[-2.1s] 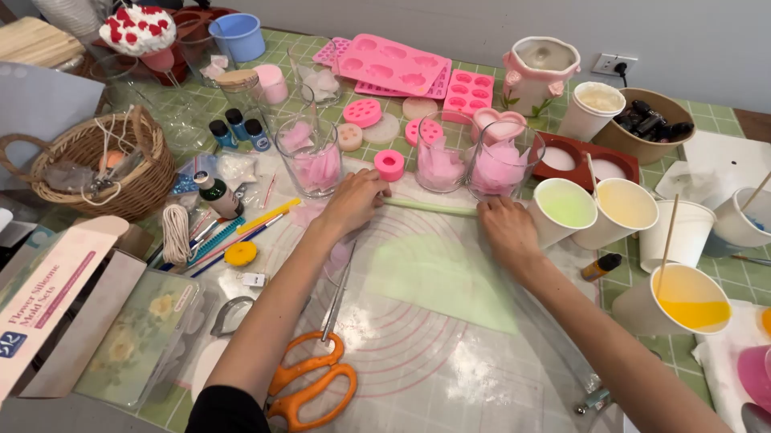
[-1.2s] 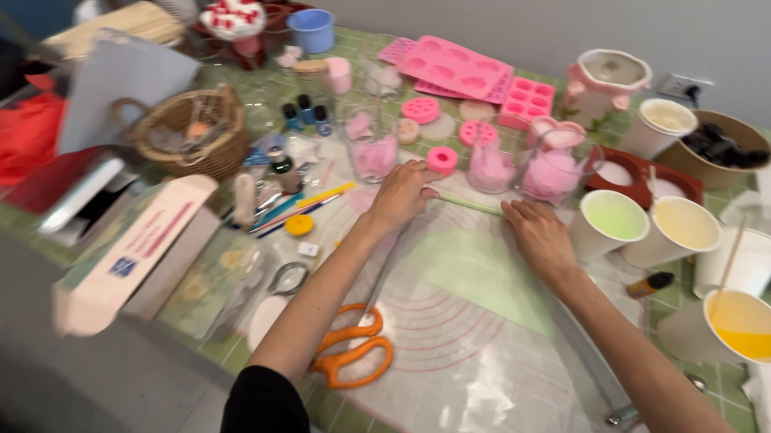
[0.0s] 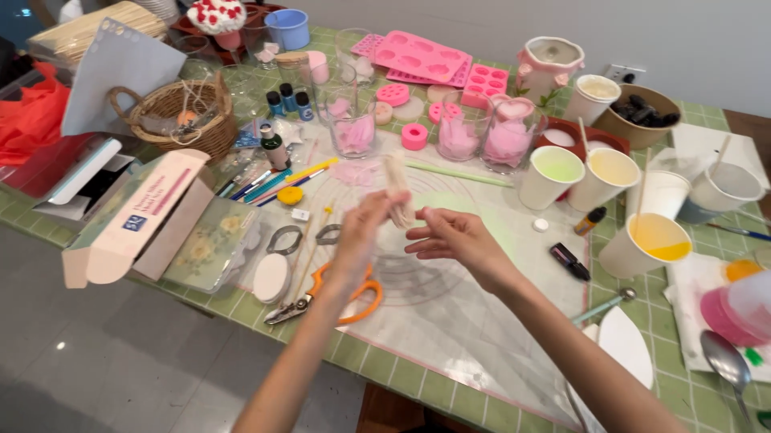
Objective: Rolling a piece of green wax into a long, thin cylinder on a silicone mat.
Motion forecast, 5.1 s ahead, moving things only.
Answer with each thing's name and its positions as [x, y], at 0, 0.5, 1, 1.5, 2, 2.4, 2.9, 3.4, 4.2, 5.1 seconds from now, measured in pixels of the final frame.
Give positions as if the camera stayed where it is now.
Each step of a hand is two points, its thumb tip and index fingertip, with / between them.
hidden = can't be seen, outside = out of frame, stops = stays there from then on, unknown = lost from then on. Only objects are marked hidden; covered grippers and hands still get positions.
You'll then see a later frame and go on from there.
bundle of white wick string: [399, 192] [448, 261] [387, 269] [383, 264] [343, 251] [327, 241] [324, 245] [323, 265] [311, 249] [306, 242]
orange-handled scissors: [331, 297] [331, 297] [331, 297] [331, 297] [331, 297] [331, 297] [316, 302] [419, 319] [417, 327] [457, 352]
single length of white wick: hidden hidden hidden hidden hidden hidden hidden hidden [480, 278] [467, 252]
left hand: [384, 200]/[406, 198] [448, 275]/[436, 240] [397, 264]/[401, 260] [376, 262]/[388, 250] [370, 243]/[371, 240] [378, 223]/[370, 232] [371, 232]/[371, 238] [371, 241]/[371, 245] [335, 225]/[331, 216] [406, 227]/[406, 227]
right hand: [433, 212]/[414, 219] [478, 303]/[470, 291] [563, 290]/[559, 287] [558, 275]/[556, 272] [567, 279]/[564, 277] [435, 313]/[414, 294] [336, 316]/[315, 274] [418, 288]/[396, 319] [399, 312]/[409, 336] [523, 269]/[524, 266]

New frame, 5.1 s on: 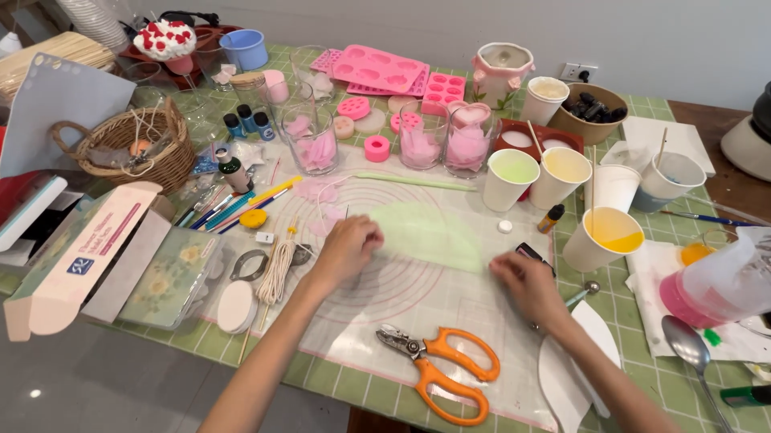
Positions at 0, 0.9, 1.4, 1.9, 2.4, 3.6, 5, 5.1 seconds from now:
pale green wax sheet: [422, 237] [422, 237] [422, 237] [422, 237] [422, 237] [422, 237] [449, 278] [445, 281]
single length of white wick: [436, 262] [424, 233] [425, 236] [424, 238] [425, 239] [437, 213] [450, 254] [478, 258]
left hand: [376, 243]/[376, 243] [398, 211]/[406, 204] [400, 207]/[405, 197] [398, 212]/[404, 199] [398, 211]/[404, 202] [408, 203]/[407, 201] [413, 302]/[417, 286] [384, 250]/[375, 228]
right hand: [494, 272]/[495, 270] [451, 220]/[447, 213] [451, 220]/[446, 216] [449, 220]/[443, 217] [447, 219]/[440, 212] [465, 234]/[472, 230] [448, 227]/[453, 218] [477, 225]/[479, 225]

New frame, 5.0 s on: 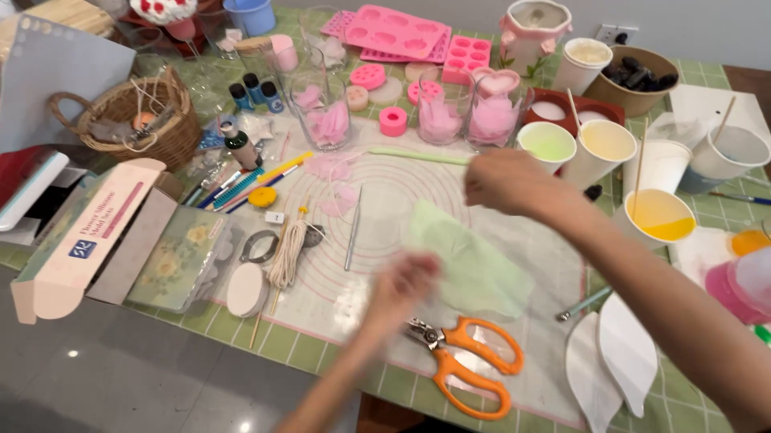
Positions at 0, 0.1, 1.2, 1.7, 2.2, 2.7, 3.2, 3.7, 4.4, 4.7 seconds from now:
pale green wax sheet: [470, 259] [464, 259] [458, 248] [457, 255] stops
single length of white wick: [472, 235] [504, 240] [481, 282] [482, 282] [469, 261] [472, 270] [472, 282] [478, 279] [463, 271] [465, 270]
left hand: [431, 283]/[435, 267] [400, 227]/[391, 203] [395, 232]/[387, 204] [446, 272]/[447, 266] [411, 259]/[409, 254] [399, 264]/[402, 262] [394, 272]/[391, 272] [393, 268]/[394, 268] [402, 271]/[410, 272] [403, 274]/[413, 273]
right hand: [471, 204]/[475, 194] [503, 203]/[504, 202] [532, 290]/[515, 270] [520, 299]/[501, 270] [532, 270]/[521, 260] [557, 280]/[546, 273] [561, 292]/[549, 286] [587, 289]/[582, 285] [507, 303]/[481, 281] [503, 275]/[492, 250]

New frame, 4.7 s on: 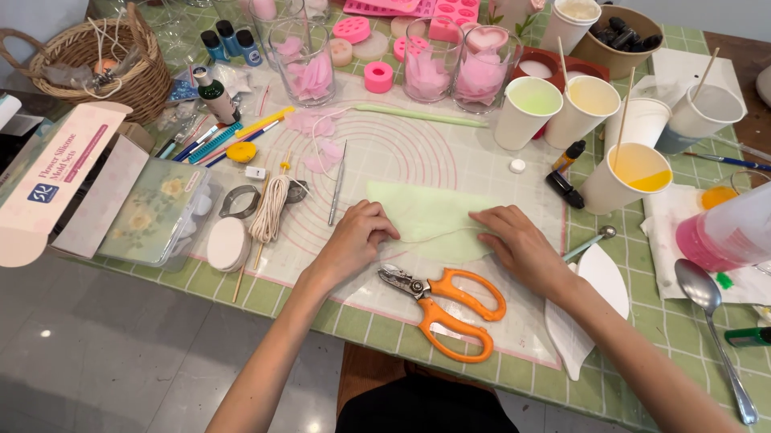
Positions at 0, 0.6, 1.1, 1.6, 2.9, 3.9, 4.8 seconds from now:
single length of white wick: [446, 235] [441, 246] [439, 246] [439, 247] [440, 246] [439, 249] hidden
left hand: [384, 239]/[394, 238] [385, 239]/[396, 236] [383, 241]/[395, 239] [386, 239]/[398, 235] [412, 260]/[408, 237] [404, 241]/[404, 240] [405, 254]/[425, 246]
right hand: [482, 240]/[473, 215] [500, 267]/[474, 252] [481, 260]/[472, 248] [496, 268]/[470, 249] [466, 256]/[461, 246] [468, 253]/[471, 253] [459, 263]/[453, 250]

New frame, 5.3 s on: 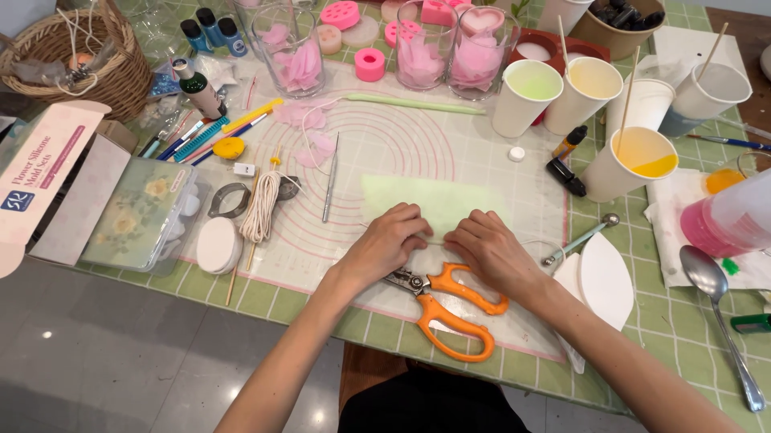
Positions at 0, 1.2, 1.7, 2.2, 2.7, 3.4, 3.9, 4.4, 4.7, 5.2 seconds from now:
left hand: [422, 245]/[425, 237] [436, 243]/[430, 239] [434, 235]/[430, 235] [409, 226]/[408, 221] [400, 236]/[402, 235] [387, 224]/[392, 217] [396, 238]/[398, 230] [407, 243]/[409, 232] [408, 244]/[408, 238] [418, 238]/[418, 235]
right hand: [452, 252]/[449, 241] [467, 254]/[467, 237] [473, 257]/[464, 240] [461, 250]/[451, 235] [434, 249]/[428, 231] [444, 246]/[422, 226] [450, 251]/[417, 232] [466, 254]/[454, 239] [477, 263]/[460, 239] [478, 253]/[468, 237]

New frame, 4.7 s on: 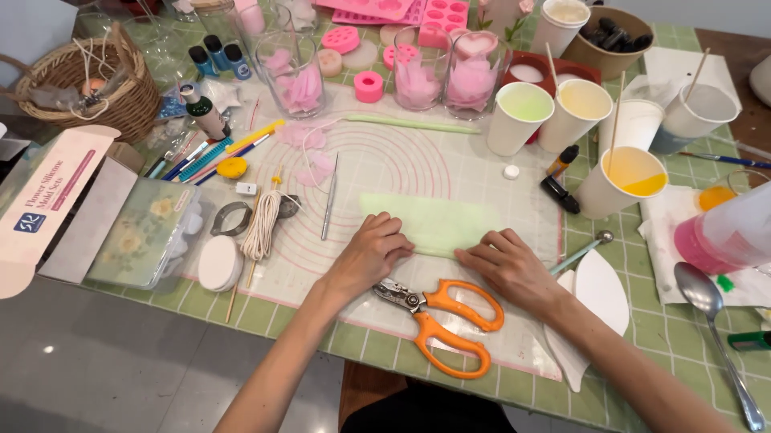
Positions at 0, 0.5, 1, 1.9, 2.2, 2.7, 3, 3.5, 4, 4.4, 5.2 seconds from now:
left hand: [407, 256]/[408, 251] [418, 250]/[418, 247] [418, 242]/[414, 237] [404, 239]/[404, 234] [403, 239]/[399, 234] [423, 247]/[428, 238] [421, 245]/[424, 239] [434, 245]/[433, 241] [441, 245]/[443, 243] [405, 245]/[406, 229] [405, 239]/[404, 235]
right hand: [476, 275]/[459, 251] [477, 265]/[467, 249] [456, 267]/[453, 241] [475, 258]/[449, 239] [471, 256]/[450, 239] [463, 256]/[447, 240] [469, 261]/[448, 238] [477, 255]/[469, 240] [491, 260]/[470, 239] [454, 256]/[447, 234] [451, 248]/[450, 238]

